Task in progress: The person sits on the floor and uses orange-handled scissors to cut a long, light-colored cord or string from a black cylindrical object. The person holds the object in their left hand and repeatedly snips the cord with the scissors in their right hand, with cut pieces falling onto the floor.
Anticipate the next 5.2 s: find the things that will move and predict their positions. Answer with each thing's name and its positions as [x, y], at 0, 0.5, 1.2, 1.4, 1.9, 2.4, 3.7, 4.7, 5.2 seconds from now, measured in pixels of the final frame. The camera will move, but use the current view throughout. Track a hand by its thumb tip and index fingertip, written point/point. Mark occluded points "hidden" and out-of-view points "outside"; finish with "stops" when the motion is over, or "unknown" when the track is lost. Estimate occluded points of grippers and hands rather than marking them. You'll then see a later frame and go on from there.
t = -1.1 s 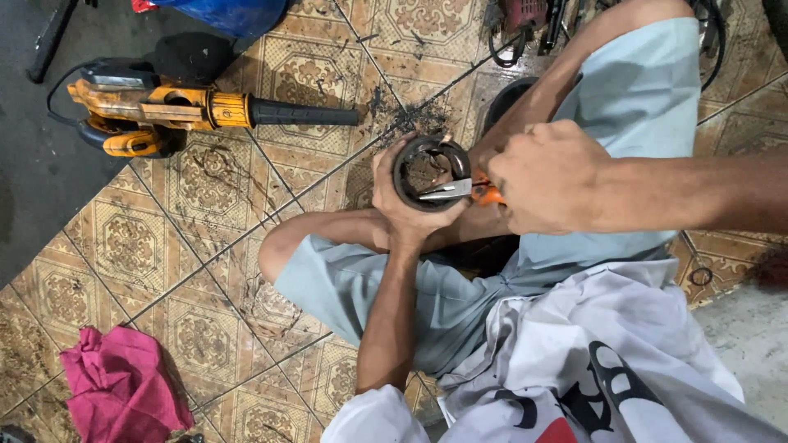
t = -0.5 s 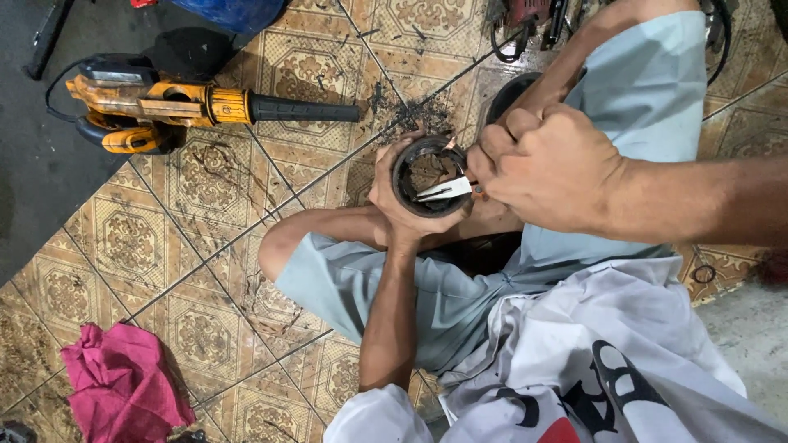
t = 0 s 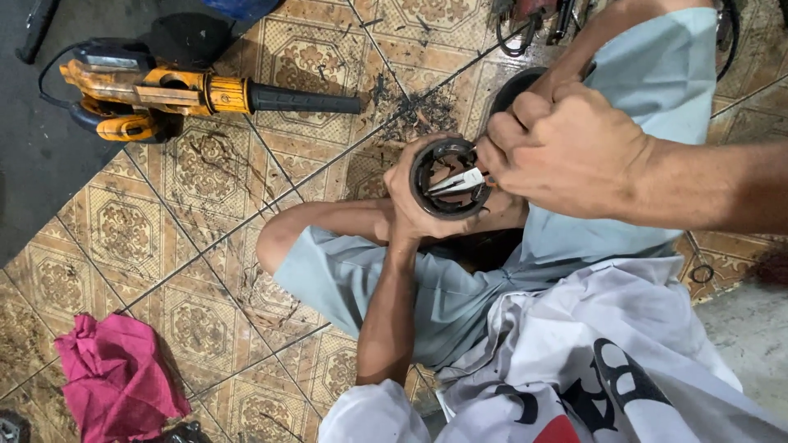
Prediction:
black cylindrical motor housing: [449, 178] [451, 161] [421, 171] [444, 179] [447, 190] [454, 182] [430, 175] [425, 166] [401, 153]
orange-handled needle-nose pliers: [488, 176] [489, 176] [476, 172] [489, 173] [470, 178] [472, 172] [516, 233] [502, 205] [471, 244]
left hand: [478, 209]/[442, 138] [481, 189]/[438, 131] [466, 194]/[398, 142] [471, 201]/[429, 145] [477, 226]/[441, 149] [480, 215]/[444, 145] [438, 213]/[403, 151] [416, 167]/[417, 177] [387, 176]/[375, 157]
right hand: [516, 155]/[515, 150] [514, 170]/[515, 156] [499, 163]/[492, 143] [495, 148]/[504, 148] [478, 146]/[499, 149] [516, 149]/[498, 136] [519, 225]/[504, 251] [547, 230]/[549, 223] [479, 288]/[469, 273]

